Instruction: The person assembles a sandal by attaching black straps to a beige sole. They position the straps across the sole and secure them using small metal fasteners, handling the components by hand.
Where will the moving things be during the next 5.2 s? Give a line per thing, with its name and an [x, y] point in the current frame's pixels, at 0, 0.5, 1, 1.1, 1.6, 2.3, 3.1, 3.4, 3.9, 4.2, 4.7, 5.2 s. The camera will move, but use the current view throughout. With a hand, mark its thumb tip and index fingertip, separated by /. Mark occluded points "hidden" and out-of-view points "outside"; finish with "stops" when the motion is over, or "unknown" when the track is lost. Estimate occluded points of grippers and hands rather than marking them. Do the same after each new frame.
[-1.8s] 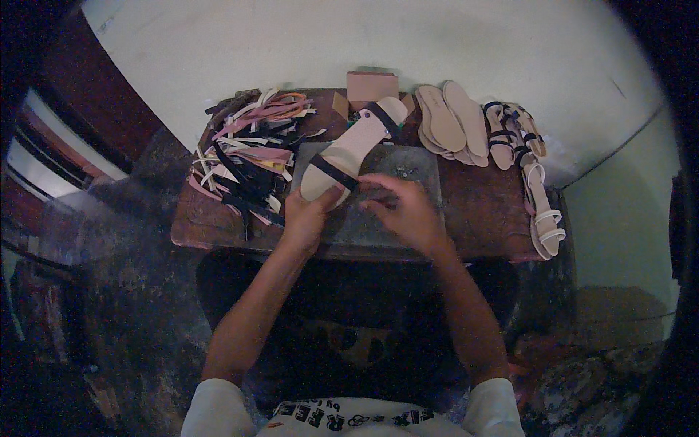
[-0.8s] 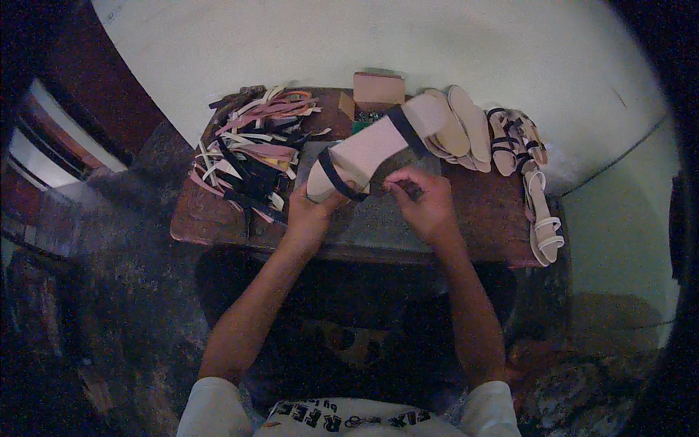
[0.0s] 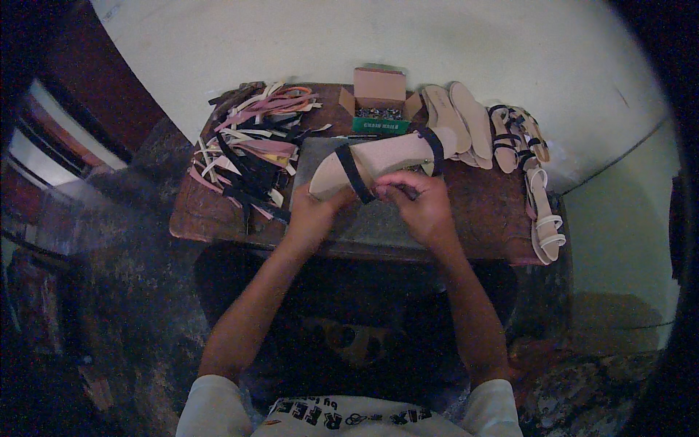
right hand: [384, 190]/[380, 182] [380, 192]/[376, 185] [373, 196]/[373, 189] [373, 195]/[374, 188] [377, 194]/[374, 189] [373, 197]/[372, 194] [371, 195]/[372, 190] [371, 195]/[370, 190] [370, 196]/[369, 193] [370, 198]/[369, 193] [366, 194]/[372, 185] [366, 195]/[368, 194]

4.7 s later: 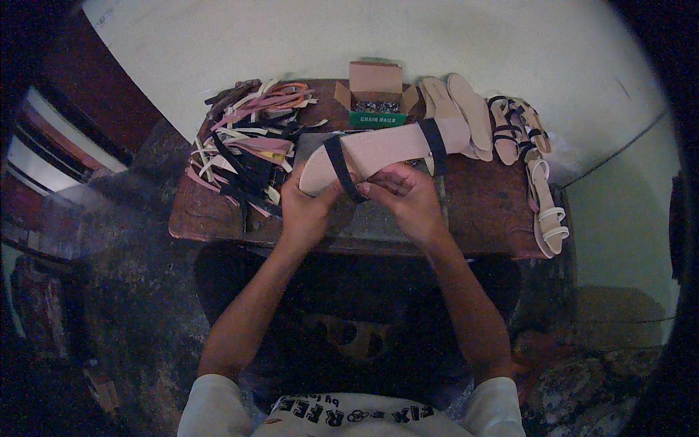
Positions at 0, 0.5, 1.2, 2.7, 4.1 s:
beige sandal with black straps: [381, 146] [380, 150] [382, 151] [387, 175] [380, 173]
left hand: [348, 181]/[337, 164] [345, 185]/[338, 170] [351, 191]/[344, 171] [360, 199]/[355, 189] [353, 195]/[346, 182]
right hand: [364, 188]/[370, 179] [363, 189]/[366, 188] [365, 186]/[371, 187] [383, 207]/[378, 196] [384, 197]/[377, 147]

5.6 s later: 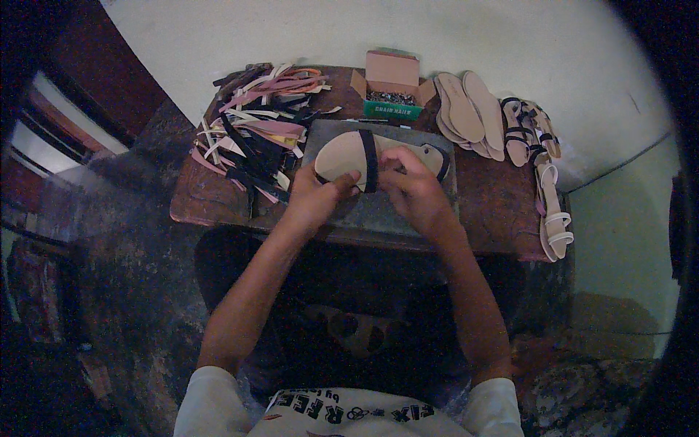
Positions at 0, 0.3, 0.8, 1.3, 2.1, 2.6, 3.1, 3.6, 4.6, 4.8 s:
beige sandal with black straps: [384, 154] [387, 154] [387, 155] [378, 146] [384, 138] [383, 135] [392, 137] [396, 147] stops
left hand: [358, 175]/[351, 168] [357, 172]/[350, 167] [358, 172]/[351, 163] [344, 165]/[343, 158] [347, 163]/[352, 162] [348, 160]/[346, 153] [358, 161]/[352, 152] [363, 168]/[357, 163] [360, 169]/[355, 160] [359, 169]/[353, 158]
right hand: [387, 188]/[382, 177] [387, 188]/[386, 180] [387, 187]/[382, 176] [373, 180]/[370, 175] [379, 171]/[378, 168] [378, 174]/[380, 167] [388, 170]/[388, 165] [383, 181]/[378, 174] stops

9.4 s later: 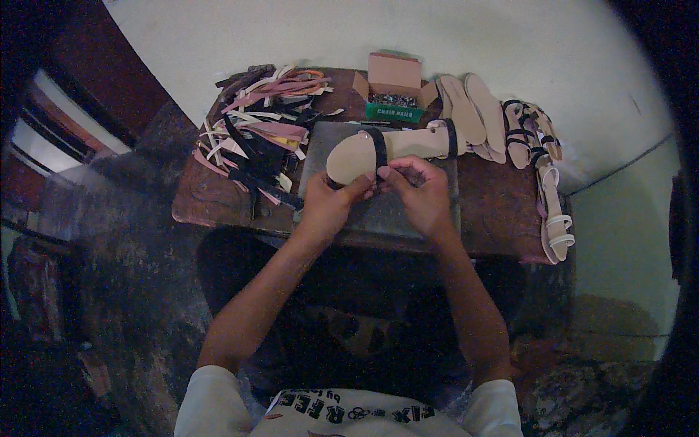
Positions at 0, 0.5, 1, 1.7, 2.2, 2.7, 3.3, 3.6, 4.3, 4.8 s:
beige sandal with black straps: [399, 145] [404, 146] [404, 128] [390, 144] [382, 145] [376, 141] [361, 125] [378, 124] [376, 132] [375, 139]
left hand: [371, 176]/[366, 169] [381, 190]/[373, 184] [381, 189]/[372, 184] [354, 172]/[349, 158] [354, 172]/[348, 165] [350, 171]/[344, 162] [341, 160]/[336, 145] [355, 166]/[351, 146] [349, 172]/[346, 151] [347, 175]/[346, 155]
right hand: [382, 173]/[385, 167] [388, 162]/[393, 166] [395, 167]/[400, 155] [393, 177]/[394, 162] [390, 182]/[392, 165] [385, 182]/[385, 166] [381, 158]/[385, 144] [388, 164]/[394, 152] [388, 181]/[389, 159] [385, 185]/[389, 162]

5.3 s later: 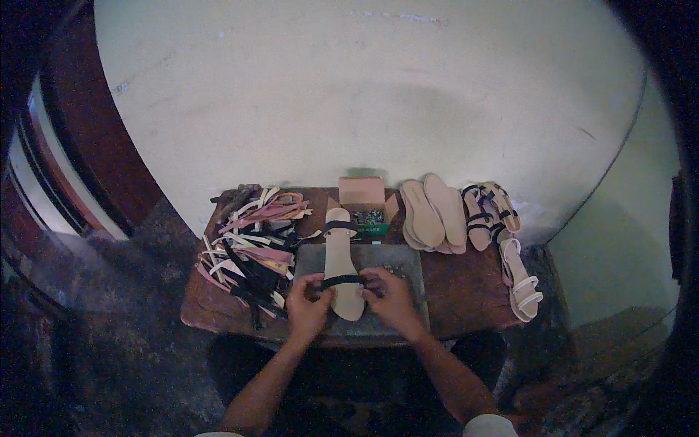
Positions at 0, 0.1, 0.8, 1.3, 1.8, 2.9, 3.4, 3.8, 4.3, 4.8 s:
beige sandal with black straps: [340, 261] [341, 261] [335, 270] [334, 272] stops
black strap: hidden hidden hidden hidden hidden hidden hidden hidden [212, 275] [231, 263]
left hand: [330, 291]/[322, 278] [332, 292]/[324, 280] [338, 296]/[323, 278] [334, 300]/[309, 289] [339, 303]/[320, 289] [234, 303]/[228, 294] [242, 295]/[233, 281] [241, 278]/[230, 265] [196, 254]/[193, 257] [231, 257]/[224, 253]
right hand: [362, 293]/[363, 274] [367, 291]/[367, 273] [389, 273]/[386, 264] [375, 286]/[372, 275] [383, 286]/[380, 278] [277, 325]/[273, 305] [266, 285]/[272, 269] [259, 274]/[258, 258] [250, 282]/[251, 264] [238, 265]/[239, 253]

